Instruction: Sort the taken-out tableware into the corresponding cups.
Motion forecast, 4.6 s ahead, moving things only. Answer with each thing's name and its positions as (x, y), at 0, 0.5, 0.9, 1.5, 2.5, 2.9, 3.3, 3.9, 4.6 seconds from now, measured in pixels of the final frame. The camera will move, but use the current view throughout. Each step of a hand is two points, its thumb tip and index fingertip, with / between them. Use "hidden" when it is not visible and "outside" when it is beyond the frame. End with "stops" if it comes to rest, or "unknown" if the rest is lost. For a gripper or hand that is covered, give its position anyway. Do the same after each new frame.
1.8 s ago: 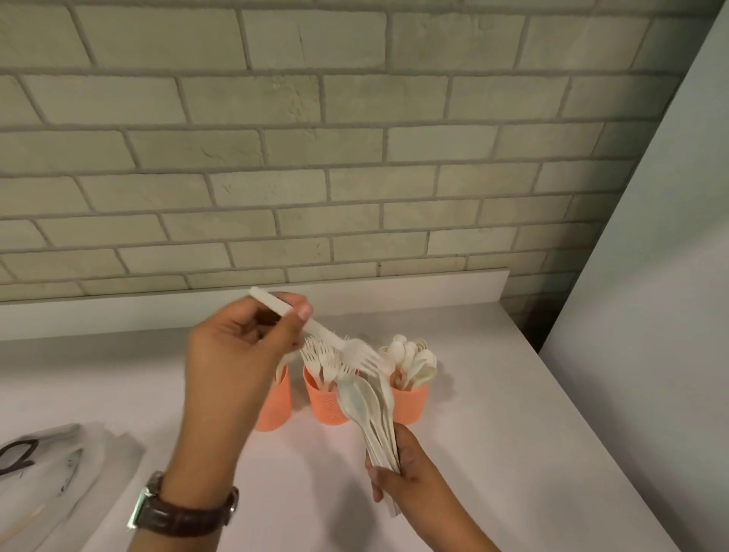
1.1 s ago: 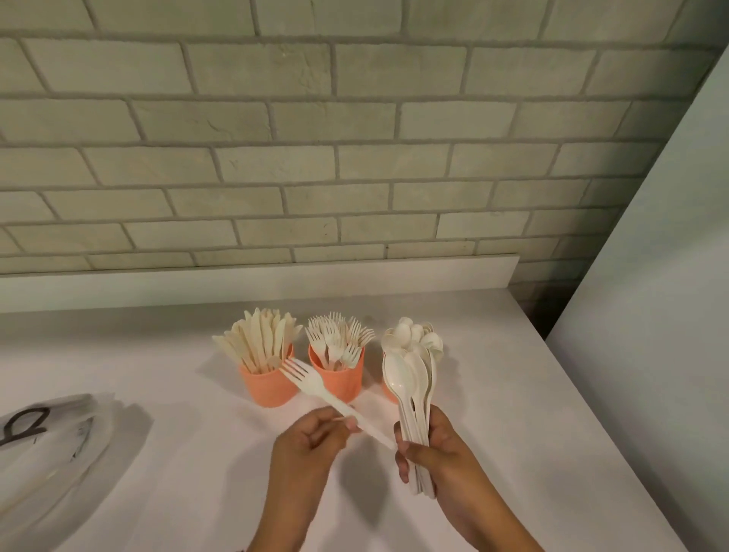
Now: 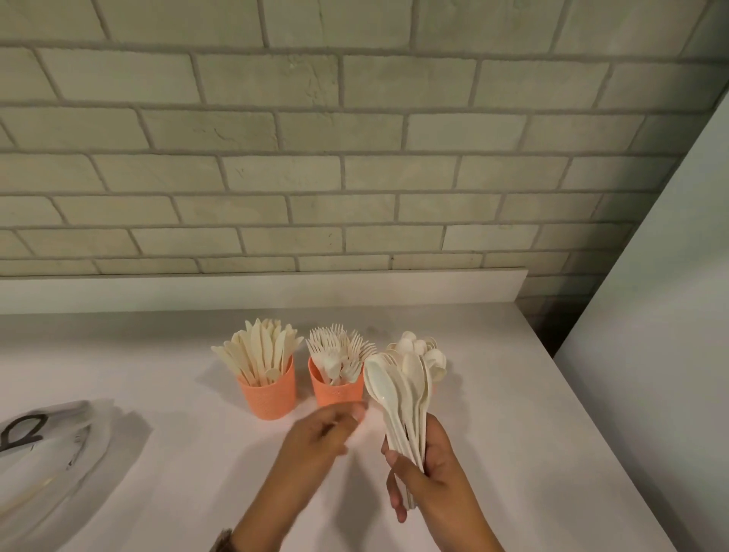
bunch of white plastic spoons: (404, 418) (364, 435) (387, 454) (408, 451) (473, 445) (504, 451) (496, 438) (390, 441) (404, 432)
small stack of white plastic spoons: hidden hidden hidden hidden (387, 415) (386, 331) (401, 364) hidden hidden
left hand: (359, 413)/(370, 410) (372, 431)/(383, 436) (371, 436)/(384, 431) (366, 442)/(395, 443) (381, 416)/(398, 413) (391, 342)/(392, 359) (395, 378)/(400, 365) (393, 436)/(400, 436) (384, 435)/(392, 432)
right hand: (387, 455)/(386, 417) (349, 476)/(354, 433) (363, 476)/(363, 442) (393, 469)/(388, 453) (449, 453)/(441, 449) (476, 459)/(468, 453) (480, 440)/(468, 434) (391, 462)/(374, 454) (391, 446)/(383, 451)

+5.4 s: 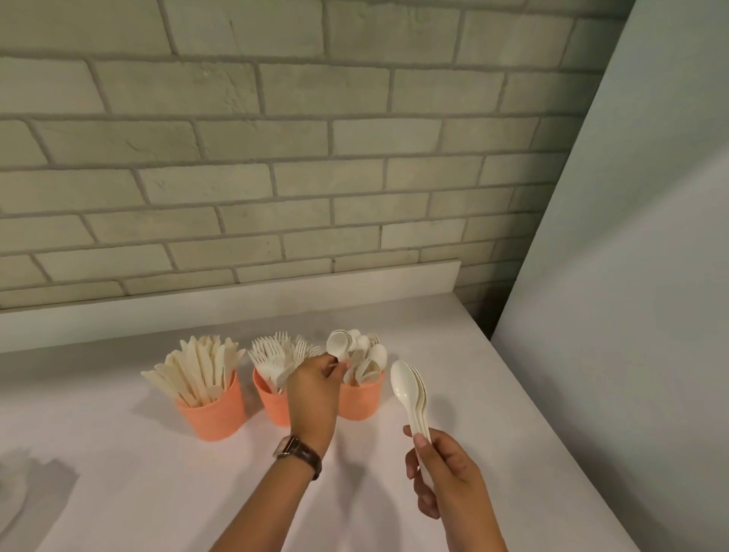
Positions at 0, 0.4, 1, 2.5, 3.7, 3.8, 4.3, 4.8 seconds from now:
bunch of white plastic spoons: (418, 419) (408, 419) (353, 427) (338, 367) hidden hidden hidden hidden
small stack of white plastic spoons: (338, 352) (345, 372) hidden hidden hidden hidden hidden hidden
translucent plastic packaging bag: (11, 489) (11, 489) (11, 489) (11, 489) (11, 489) outside outside outside
left hand: (343, 360)/(342, 381) (352, 384)/(351, 386) (349, 435)/(353, 423) (355, 376)/(354, 392) outside outside outside outside
right hand: (414, 437)/(399, 435) (410, 442)/(389, 433) (361, 448)/(345, 454) (426, 453)/(412, 444) outside outside outside outside

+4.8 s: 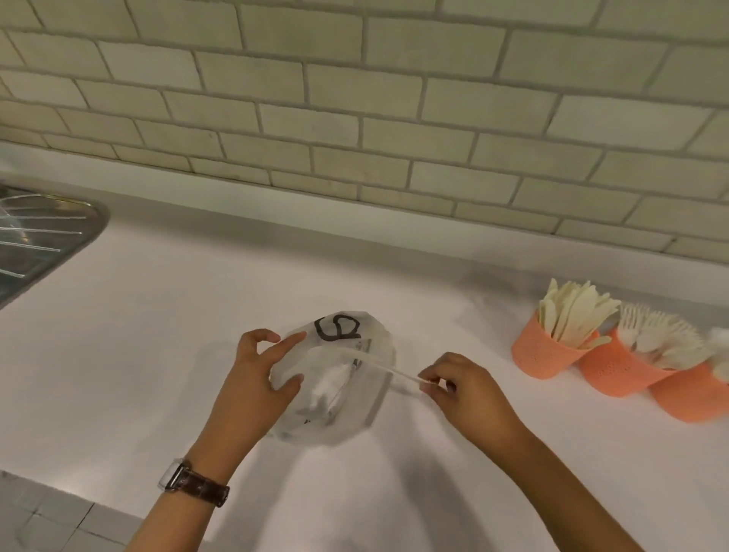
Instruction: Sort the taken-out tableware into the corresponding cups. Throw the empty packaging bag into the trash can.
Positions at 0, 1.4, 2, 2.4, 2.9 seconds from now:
white plastic knife: (390, 369) (601, 319) hidden hidden hidden
translucent plastic packaging bag: (330, 378) (352, 385) (352, 385) (324, 393) (416, 522)
left hand: (299, 375)/(304, 331) (528, 404)/(556, 397) (419, 485)/(438, 475) outside outside
right hand: (422, 383)/(416, 385) (596, 340)/(598, 345) (498, 363)/(506, 310) (270, 435)/(289, 327) outside/(408, 516)

